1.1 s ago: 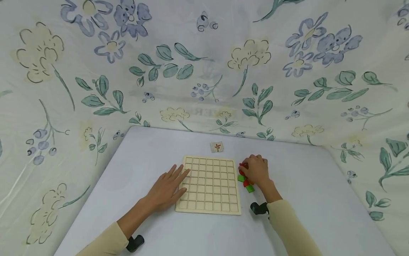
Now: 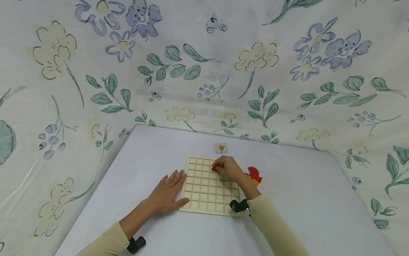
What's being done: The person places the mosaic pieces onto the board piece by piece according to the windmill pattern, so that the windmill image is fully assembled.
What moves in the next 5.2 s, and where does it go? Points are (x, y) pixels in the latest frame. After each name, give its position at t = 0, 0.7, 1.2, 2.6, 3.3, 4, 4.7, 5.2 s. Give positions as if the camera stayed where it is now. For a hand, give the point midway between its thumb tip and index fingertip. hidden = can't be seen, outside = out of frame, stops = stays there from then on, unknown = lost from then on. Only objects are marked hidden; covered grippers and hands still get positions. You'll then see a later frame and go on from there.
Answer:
red quarter-circle mosaic piece: hidden hidden hidden (247, 174) (244, 175) (232, 172) (213, 176) (212, 176)
right hand: (210, 168) (209, 170) (207, 171) (239, 175) (241, 176) (228, 173) (210, 176) (208, 178)

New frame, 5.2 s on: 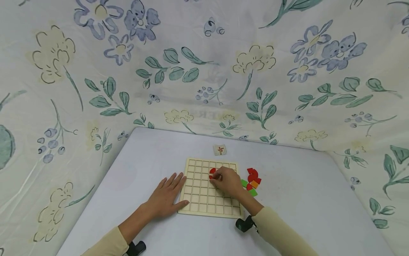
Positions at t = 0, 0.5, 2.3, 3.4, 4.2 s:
red quarter-circle mosaic piece: (255, 173) (255, 173) (255, 172) (244, 169) (225, 175)
right hand: (207, 180) (208, 179) (252, 174) (241, 169) (222, 174)

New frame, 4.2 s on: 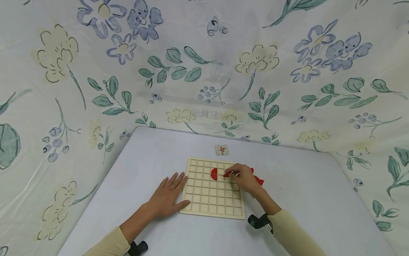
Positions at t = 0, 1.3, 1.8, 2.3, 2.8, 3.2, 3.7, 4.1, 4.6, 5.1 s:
red quarter-circle mosaic piece: (252, 179) (252, 179) (252, 179) (252, 179) (252, 179) (250, 178) (247, 180) (245, 176) (239, 174) (235, 174)
right hand: (224, 174) (220, 177) (230, 177) (239, 176) (248, 178) (247, 179) (246, 180) (244, 176) (237, 174) (231, 174)

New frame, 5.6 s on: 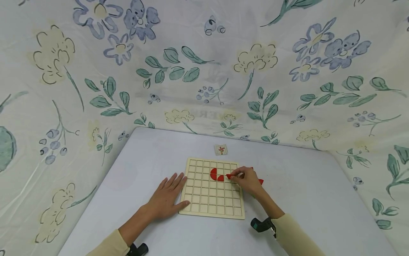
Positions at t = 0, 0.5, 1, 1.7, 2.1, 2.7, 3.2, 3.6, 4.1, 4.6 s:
red quarter-circle mosaic piece: hidden hidden hidden hidden (254, 177) (254, 178) (247, 174) (236, 174) (223, 178) (213, 183)
right hand: (227, 177) (225, 181) (228, 179) (241, 179) (249, 178) (248, 179) (240, 176) (231, 176) (220, 181) (210, 181)

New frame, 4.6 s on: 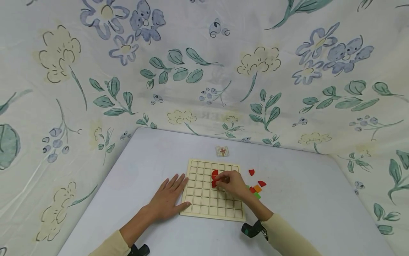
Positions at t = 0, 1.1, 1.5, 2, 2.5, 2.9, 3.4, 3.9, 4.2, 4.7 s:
red quarter-circle mosaic piece: (252, 172) (252, 172) (252, 172) (252, 172) (252, 172) (251, 171) (232, 169) (218, 172) (212, 174) (207, 180)
right hand: (212, 182) (223, 182) (230, 179) (244, 172) (248, 173) (244, 172) (226, 170) (213, 173) (207, 174) (202, 180)

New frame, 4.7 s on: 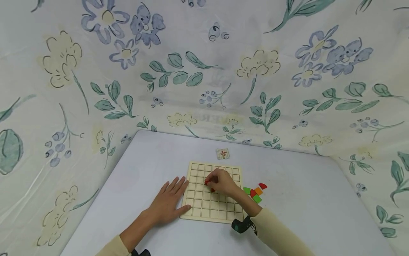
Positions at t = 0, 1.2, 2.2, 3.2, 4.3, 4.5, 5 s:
red quarter-circle mosaic piece: (263, 186) (263, 186) (263, 186) (263, 185) (253, 181) (245, 180) (229, 186)
right hand: (202, 183) (200, 187) (228, 181) (257, 187) (248, 182) (240, 180) (225, 185)

